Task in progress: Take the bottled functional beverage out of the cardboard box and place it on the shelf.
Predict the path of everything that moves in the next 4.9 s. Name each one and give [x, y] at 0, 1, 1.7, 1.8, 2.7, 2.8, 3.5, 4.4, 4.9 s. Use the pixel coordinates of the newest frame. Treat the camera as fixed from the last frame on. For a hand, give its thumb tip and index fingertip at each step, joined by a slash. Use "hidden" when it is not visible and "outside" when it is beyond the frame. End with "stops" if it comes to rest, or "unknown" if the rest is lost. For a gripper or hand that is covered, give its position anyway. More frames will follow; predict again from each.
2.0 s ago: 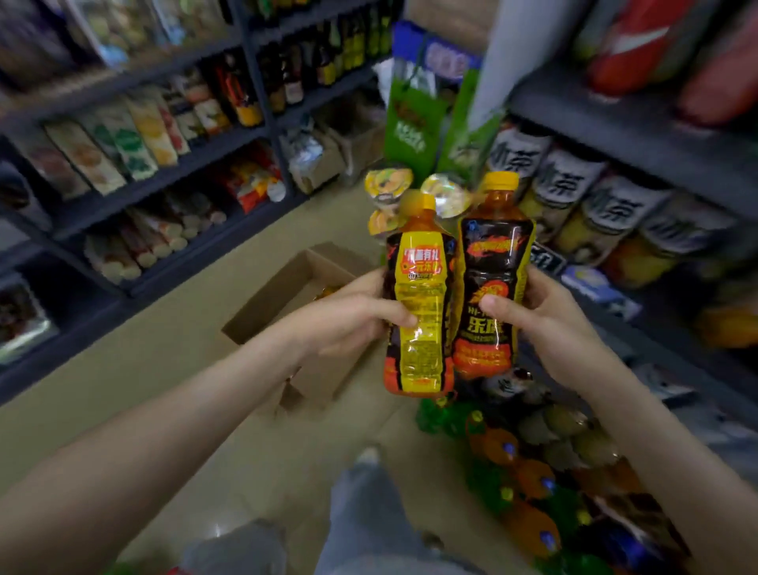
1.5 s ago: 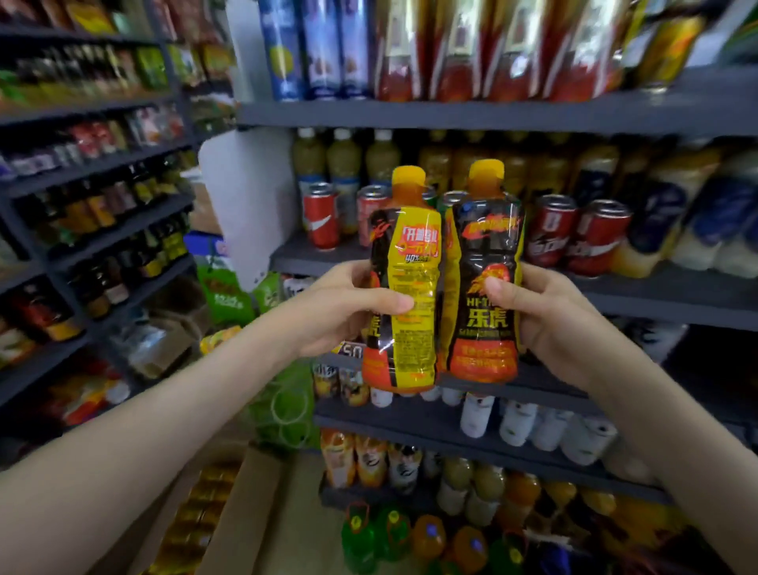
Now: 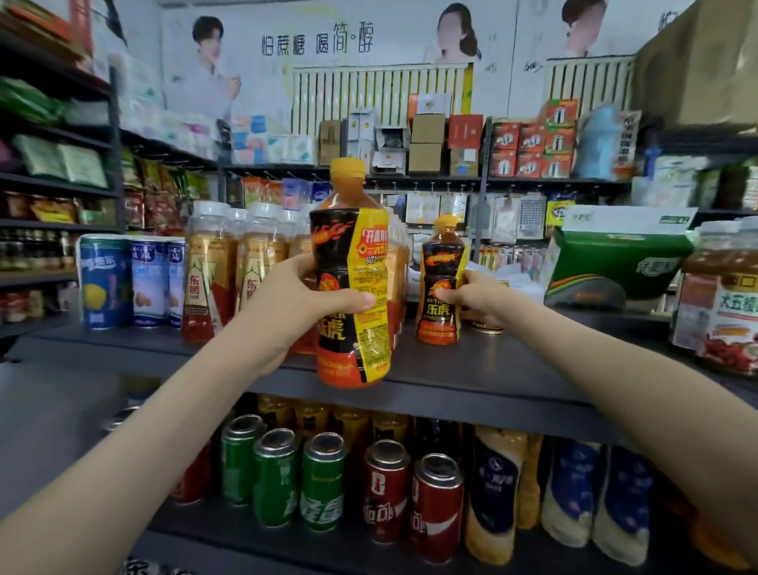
black and yellow Hi-Tiger bottle: [442, 285] [447, 264] [447, 264] [447, 264] hidden hidden hidden hidden hidden
black and yellow Hi-Tiger bottle: [352, 279] [476, 296] [484, 286] [487, 280] [436, 288] [433, 285] [426, 285] hidden hidden
left hand: [385, 314]/[363, 267] [490, 331]/[465, 279] [442, 298]/[456, 252] [464, 302]/[450, 259] [373, 316]/[381, 257] [376, 323]/[384, 258] [370, 320]/[375, 268] outside outside
right hand: [432, 291]/[436, 282] [486, 293]/[479, 278] [463, 280]/[463, 274] [478, 263]/[459, 263] [432, 304]/[431, 285] [431, 301]/[430, 285] [432, 321]/[439, 244] outside outside

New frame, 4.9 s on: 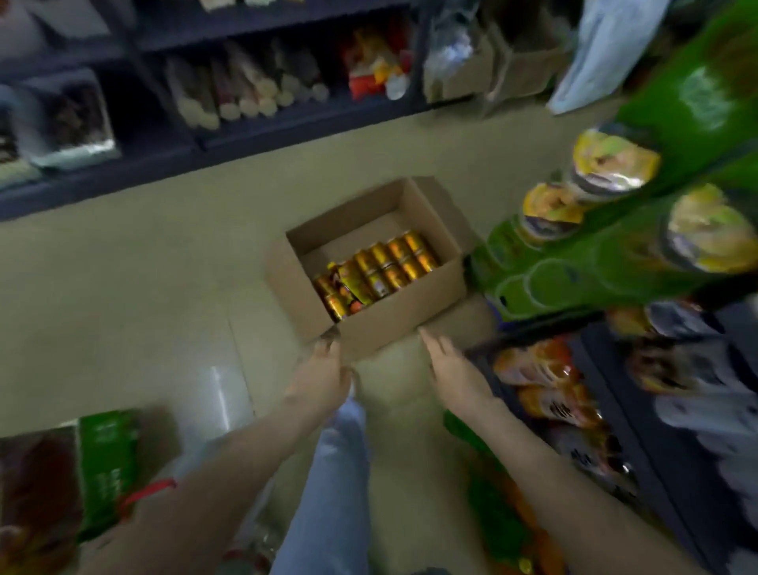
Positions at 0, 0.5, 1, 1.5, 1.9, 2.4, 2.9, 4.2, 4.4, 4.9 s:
black and yellow Hi-Tiger bottle: [349, 286] [349, 286] [353, 273] [420, 230] outside hidden hidden hidden hidden hidden
left hand: [344, 367]/[336, 339] [323, 315]/[320, 296] [333, 298]/[322, 274] [408, 255]/[414, 224] outside unknown
right hand: [437, 364]/[423, 325] [362, 304]/[358, 283] [351, 289]/[360, 262] [419, 264]/[431, 214] outside unknown

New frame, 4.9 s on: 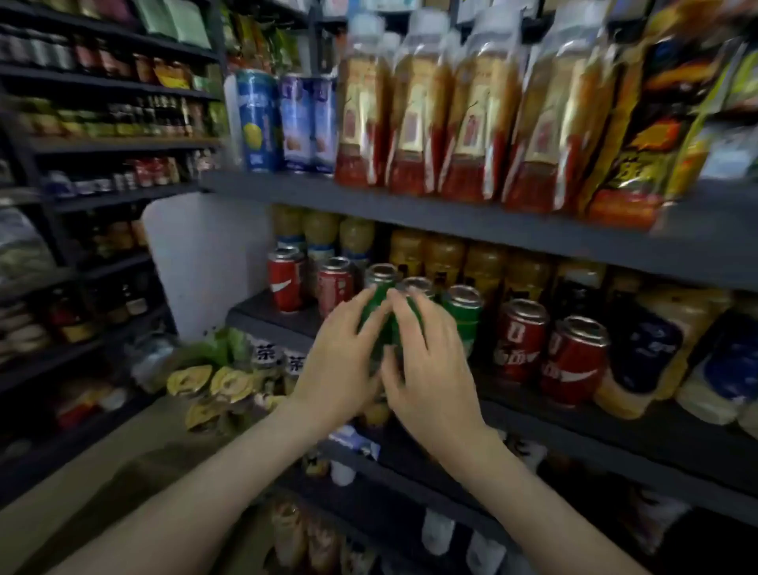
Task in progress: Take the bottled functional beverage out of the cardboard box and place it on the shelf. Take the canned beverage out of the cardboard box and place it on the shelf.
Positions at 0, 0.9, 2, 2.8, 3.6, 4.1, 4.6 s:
left hand: [390, 348]/[389, 295] outside/[1, 538] outside outside outside outside outside
right hand: [392, 341]/[397, 289] [95, 500]/[92, 464] outside [100, 565]/[101, 539] outside/[103, 553] outside/[82, 572] outside

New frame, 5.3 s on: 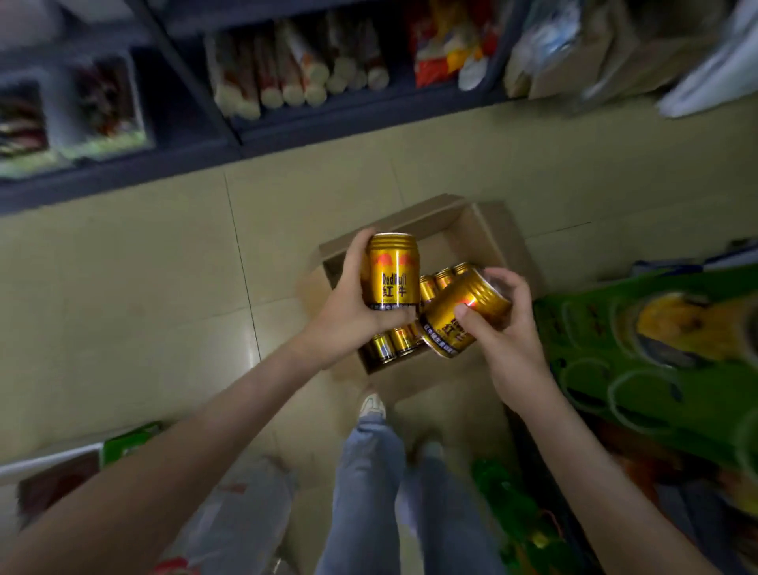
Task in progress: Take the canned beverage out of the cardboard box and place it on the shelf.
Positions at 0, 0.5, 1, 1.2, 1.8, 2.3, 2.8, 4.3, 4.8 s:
gold Red Bull can: [392, 274] outside hidden hidden hidden hidden hidden hidden hidden

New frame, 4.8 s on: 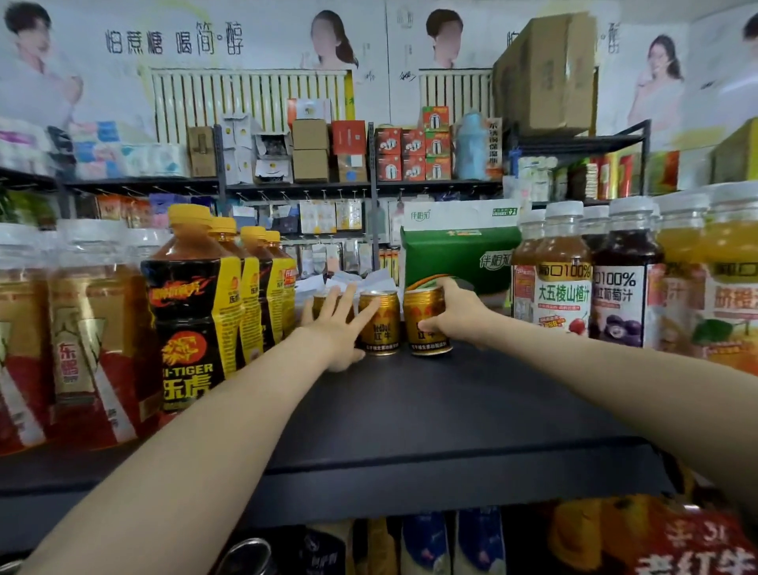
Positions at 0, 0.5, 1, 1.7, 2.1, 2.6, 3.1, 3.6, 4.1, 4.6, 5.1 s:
left hand: [364, 349]/[377, 295] [376, 348]/[394, 298] [383, 356]/[395, 296] [390, 400]/[380, 339] outside unknown
right hand: [415, 324]/[432, 287] [425, 348]/[407, 285] [418, 340]/[406, 273] [426, 366]/[425, 337] outside unknown

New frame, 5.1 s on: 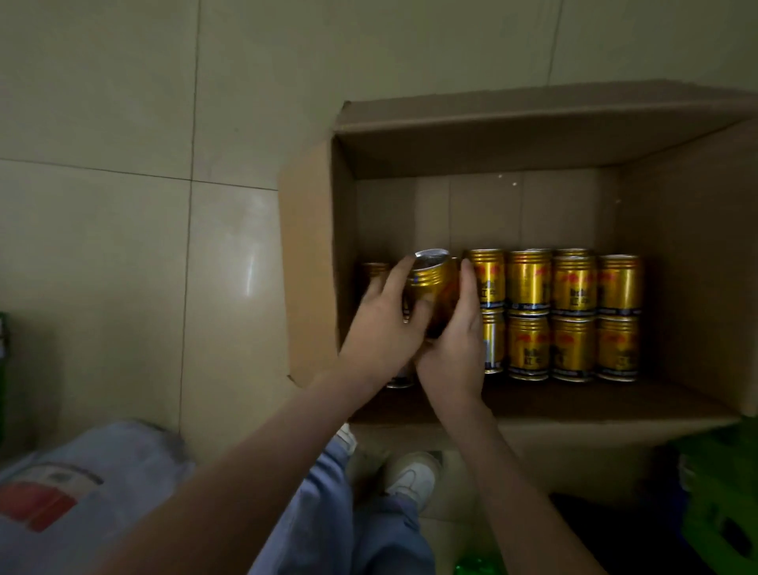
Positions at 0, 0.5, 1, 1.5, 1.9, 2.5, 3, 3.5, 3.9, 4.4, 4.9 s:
gold Red Bull can: [431, 288] [412, 285] [405, 309] hidden hidden hidden hidden hidden hidden hidden hidden
gold Red Bull can: [486, 279] [478, 276] [449, 274] hidden hidden hidden hidden hidden hidden hidden hidden
left hand: [432, 296]/[418, 247] [431, 285]/[392, 264] [426, 325]/[406, 287] unknown
right hand: [408, 316]/[466, 259] [463, 285]/[507, 251] [429, 299]/[467, 251] unknown

